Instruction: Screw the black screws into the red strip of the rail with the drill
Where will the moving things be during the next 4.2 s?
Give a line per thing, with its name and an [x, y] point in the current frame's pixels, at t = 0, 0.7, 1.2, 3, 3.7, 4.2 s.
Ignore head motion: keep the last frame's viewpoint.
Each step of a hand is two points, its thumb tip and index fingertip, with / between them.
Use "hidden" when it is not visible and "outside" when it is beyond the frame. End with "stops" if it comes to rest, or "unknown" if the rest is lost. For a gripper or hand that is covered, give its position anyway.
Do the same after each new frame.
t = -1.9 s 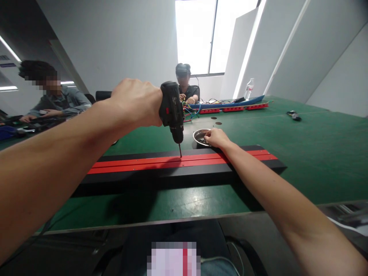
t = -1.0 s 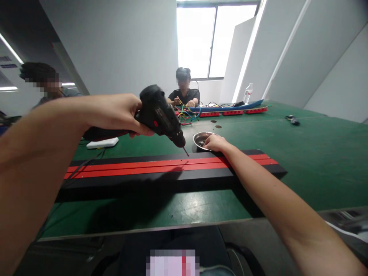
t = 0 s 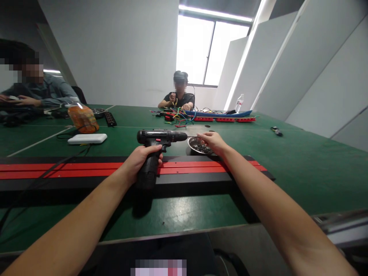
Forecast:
black cordless drill: [154, 143] [152, 143] [153, 144] [153, 142] [137, 124] [163, 116]
small black screw: hidden hidden hidden [195, 138] [178, 167] [178, 173]
left hand: [163, 148]/[162, 152] [161, 148]/[161, 152] [162, 148]/[162, 153] [163, 147]/[161, 154] [121, 130]/[122, 122] [157, 125]/[150, 115]
right hand: [197, 135]/[196, 138] [196, 153]/[195, 150] [196, 146]/[199, 149] [197, 138]/[196, 143] [200, 144]/[200, 146] [199, 145]/[200, 146]

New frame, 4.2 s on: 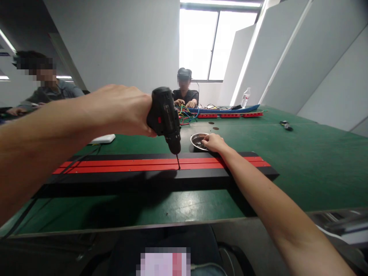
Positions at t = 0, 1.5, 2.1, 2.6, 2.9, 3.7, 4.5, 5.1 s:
black cordless drill: [164, 115] hidden [155, 141] stops
right hand: [202, 142]/[203, 143] [205, 148]/[207, 145] [202, 139]/[202, 141] [200, 139]/[200, 137] stops

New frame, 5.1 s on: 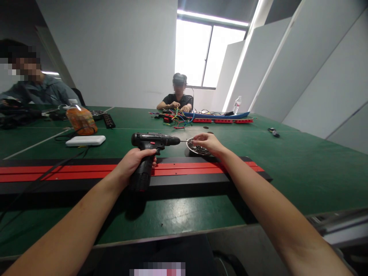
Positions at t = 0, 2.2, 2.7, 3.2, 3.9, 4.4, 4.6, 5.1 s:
black cordless drill: [149, 146] [168, 112] [147, 121] [125, 131] [149, 142] stops
small black screw: [191, 140] [175, 164] hidden hidden hidden hidden hidden hidden
left hand: [158, 152]/[156, 156] [175, 126]/[159, 108] unknown
right hand: [192, 143]/[193, 140] [203, 148]/[201, 147] [199, 153]/[200, 152] [200, 150]/[201, 150] [200, 147]/[200, 148] [199, 141]/[201, 144] [197, 138]/[199, 143] [196, 138]/[196, 145]

